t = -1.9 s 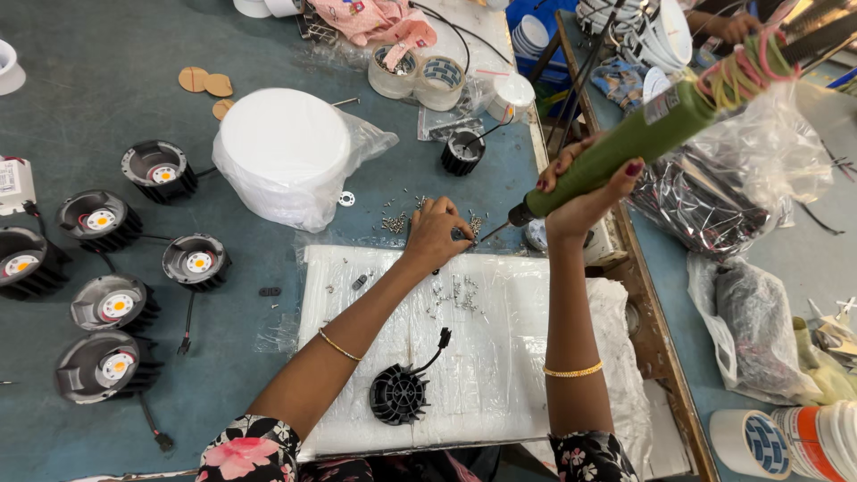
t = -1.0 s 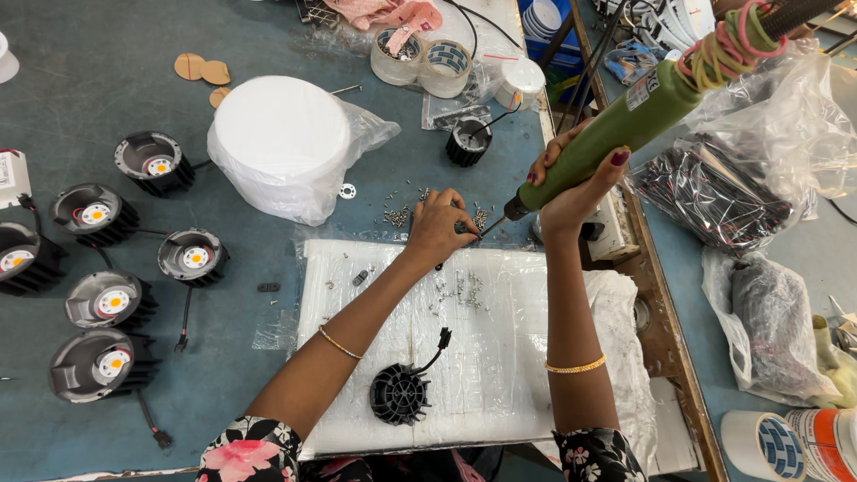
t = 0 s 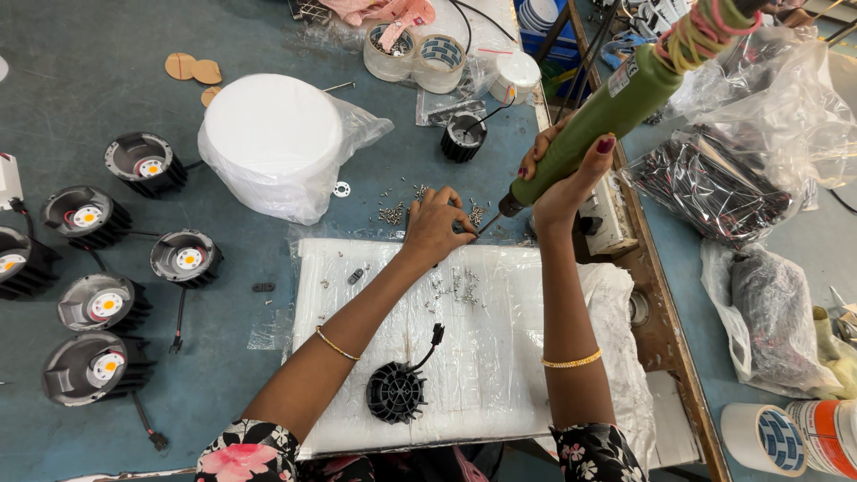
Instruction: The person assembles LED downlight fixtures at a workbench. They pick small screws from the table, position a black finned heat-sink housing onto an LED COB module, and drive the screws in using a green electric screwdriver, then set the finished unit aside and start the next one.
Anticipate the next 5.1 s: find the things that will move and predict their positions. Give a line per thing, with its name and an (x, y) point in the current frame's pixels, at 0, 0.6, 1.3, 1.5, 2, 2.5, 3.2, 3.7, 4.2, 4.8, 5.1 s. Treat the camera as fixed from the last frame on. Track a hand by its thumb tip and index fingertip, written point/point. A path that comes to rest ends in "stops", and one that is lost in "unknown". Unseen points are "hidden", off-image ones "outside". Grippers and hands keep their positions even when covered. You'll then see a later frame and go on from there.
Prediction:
green electric screwdriver: (603, 118) (641, 121) (634, 123) (630, 124) (600, 123) (583, 124) (590, 126) (596, 121) (645, 120) (812, 137) (761, 220)
small black cable clamp: (462, 229) (471, 231) (462, 229) (464, 229) (455, 226) (456, 226) (454, 226) (454, 226) (457, 230) (451, 198) (447, 180)
left hand: (472, 241)/(470, 236) (460, 229)/(485, 235) (466, 243)/(471, 237) (467, 241)/(468, 237) (465, 243)/(464, 236) (465, 243)/(463, 238) (464, 243)/(462, 237) (465, 242)/(460, 238) (462, 234)/(458, 233) (466, 202)/(458, 203) (446, 177)/(439, 178)
right hand: (613, 143)/(567, 126) (658, 149)/(594, 121) (662, 144)/(603, 115) (659, 145)/(594, 120) (619, 146)/(563, 128) (597, 150)/(548, 130) (600, 146)/(551, 130) (608, 144)/(553, 127) (642, 140)/(584, 117) (710, 167)/(765, 158) (456, 160)/(453, 159)

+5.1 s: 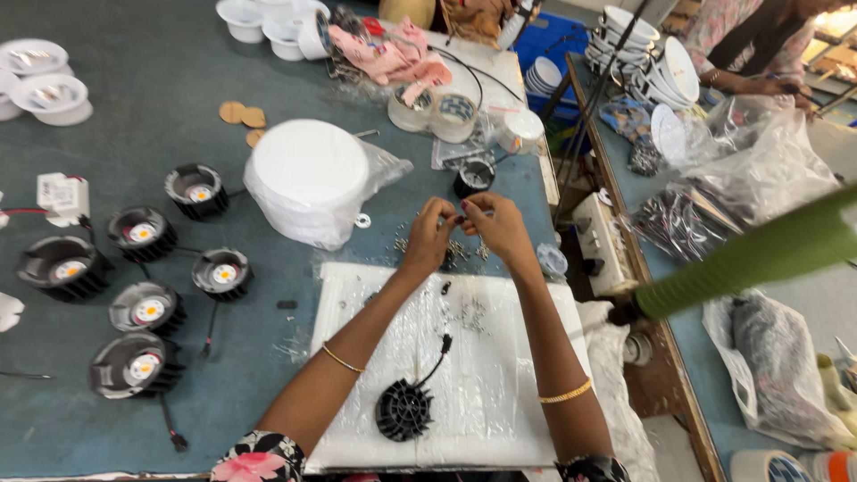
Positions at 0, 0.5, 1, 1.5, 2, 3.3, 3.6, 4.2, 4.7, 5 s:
green electric screwdriver: (757, 254) (757, 254) (757, 254) (757, 254) (757, 254) (757, 254) (757, 254) (757, 254) (757, 254) (710, 184)
small black cable clamp: (458, 218) (456, 213) (451, 212) (459, 211) (456, 209) (458, 216) (457, 215) (456, 219) (476, 260) (482, 265)
left hand: (457, 216)/(451, 216) (450, 207)/(444, 210) (444, 202)/(442, 210) (452, 210)/(453, 207) (454, 206)/(454, 209) (451, 213)/(449, 212) (450, 215)/(448, 213) (450, 215)/(449, 216) (481, 267)/(476, 268) (481, 267)/(473, 266)
right hand: (467, 200)/(464, 199) (462, 209)/(459, 205) (460, 212)/(456, 205) (468, 210)/(469, 202) (463, 208)/(465, 206) (466, 217)/(464, 214) (466, 215)/(463, 214) (466, 218)/(463, 217) (831, 241)/outside (668, 168)/(678, 161)

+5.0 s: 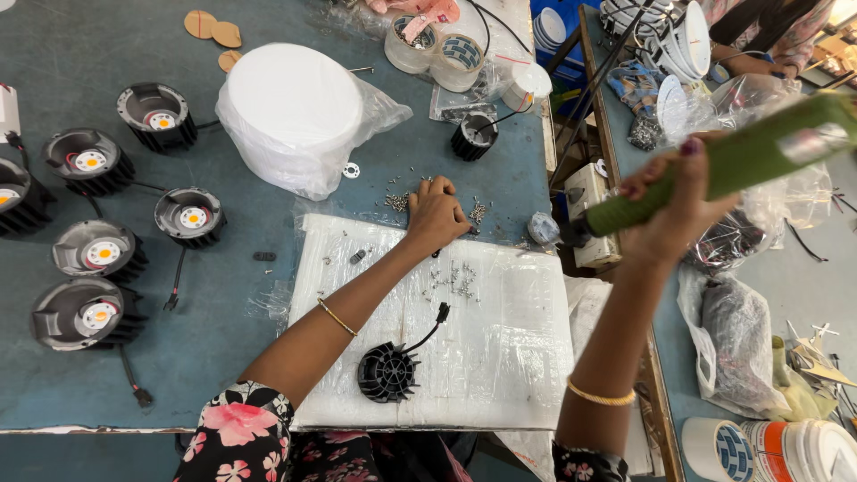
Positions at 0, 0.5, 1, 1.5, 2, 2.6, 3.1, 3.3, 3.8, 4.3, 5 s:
green electric screwdriver: (716, 166) (630, 125) (614, 125) (615, 126) (637, 127) (742, 150) (748, 323) stops
small black cable clamp: (470, 228) (466, 225) (466, 228) (469, 228) (465, 226) (456, 223) (446, 219) (429, 217) (415, 226) (400, 219) (451, 342)
left hand: (469, 230)/(461, 228) (470, 239)/(472, 233) (470, 241)/(471, 237) (470, 239)/(469, 237) (470, 237)/(468, 235) (473, 217)/(470, 215) (443, 215)/(443, 211) (424, 213)/(423, 209) (415, 220)/(414, 217) (401, 209)/(403, 208) (413, 367)/(420, 355)
right hand: (688, 145)/(695, 139) (605, 116)/(605, 121) (590, 115)/(592, 124) (585, 113)/(588, 118) (595, 112)/(604, 109) (738, 162)/(840, 177) (454, 220)/(453, 213) (436, 222)/(438, 218) (420, 250)/(420, 236) (402, 236)/(405, 217) (464, 340)/(464, 327)

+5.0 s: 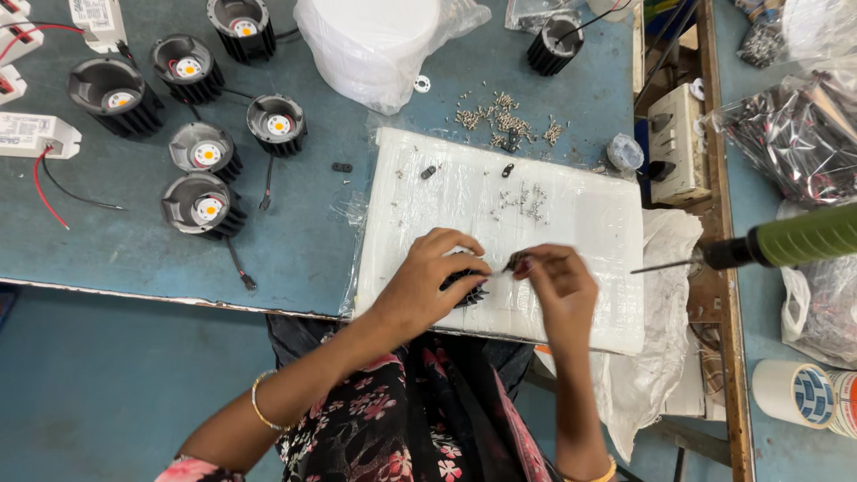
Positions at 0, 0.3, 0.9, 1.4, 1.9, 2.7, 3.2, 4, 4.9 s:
small black cable clamp: (514, 264) (483, 280) (468, 286) (464, 289) (474, 288) (473, 285) (469, 283) stops
left hand: (478, 282)/(485, 271) (459, 307)/(468, 284) (455, 327)/(462, 309) (449, 316)/(461, 307) (464, 292)/(467, 281) (468, 288)/(471, 280) (464, 288)/(467, 278) stops
right hand: (528, 262)/(529, 251) (497, 280)/(499, 268) (476, 290)/(475, 279) (474, 300)/(472, 286) (489, 306)/(478, 289) (495, 127)/(499, 125) (511, 162)/(511, 158) (615, 258)/(612, 258) (608, 263)/(609, 260)

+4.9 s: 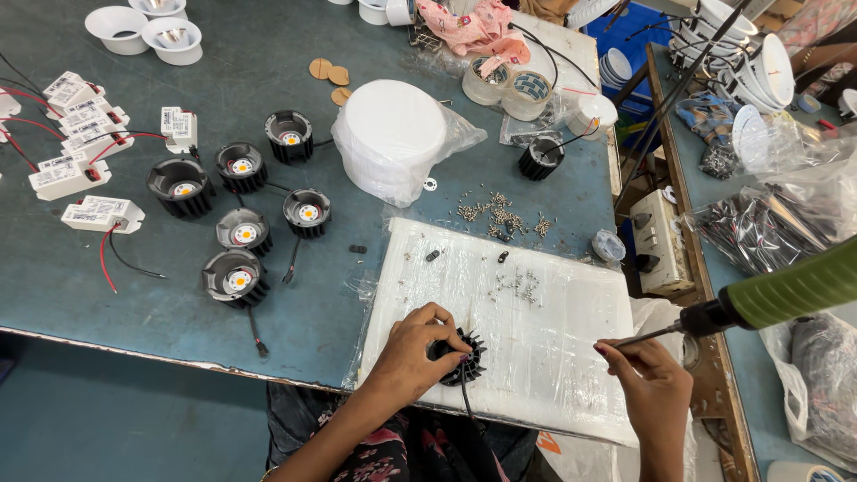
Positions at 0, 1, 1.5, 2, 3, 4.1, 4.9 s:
green electric screwdriver: (793, 292) (803, 241) (704, 313) (676, 329) (650, 309) (650, 292) (745, 328)
small silver screw: (601, 344) (578, 311) (493, 364) (477, 356) (469, 350) (470, 351) hidden
left hand: (462, 360)/(465, 354) (463, 362)/(464, 351) (470, 363)/(469, 359) (473, 367)/(474, 360) (471, 364)/(474, 353) (468, 360)/(471, 351) (452, 233)/(444, 235)
right hand: (602, 348)/(603, 345) outside/(800, 207) (846, 337)/(707, 292) (819, 400)/(664, 311) (790, 392)/(621, 314) (764, 347)/(598, 297) outside/(744, 312)

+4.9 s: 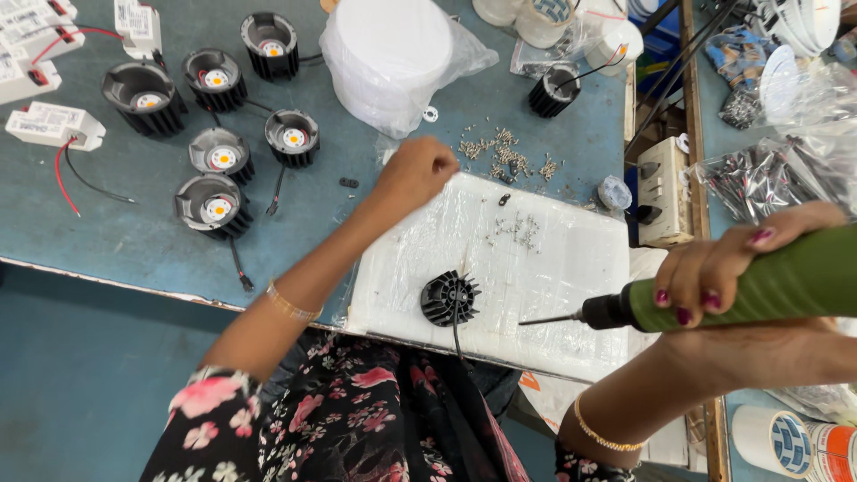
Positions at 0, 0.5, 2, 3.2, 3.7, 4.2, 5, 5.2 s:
green electric screwdriver: (757, 284) (767, 280) (733, 277) (691, 259) (672, 257) (649, 258) (657, 245) (652, 238)
small silver screw: hidden (468, 153) (477, 295) (464, 294) (458, 293) (449, 290) stops
left hand: (451, 172)/(442, 174) (466, 157)/(467, 154) (467, 299)/(479, 249) (447, 299)/(472, 258) (428, 312)/(461, 259) (461, 336)/(457, 247) stops
right hand: outside/(757, 267) outside/(712, 283) outside/(770, 259) (811, 347)/(666, 264) (785, 349)/(650, 257) (727, 342)/(619, 244) (758, 325)/(601, 254) (741, 313)/(592, 246)

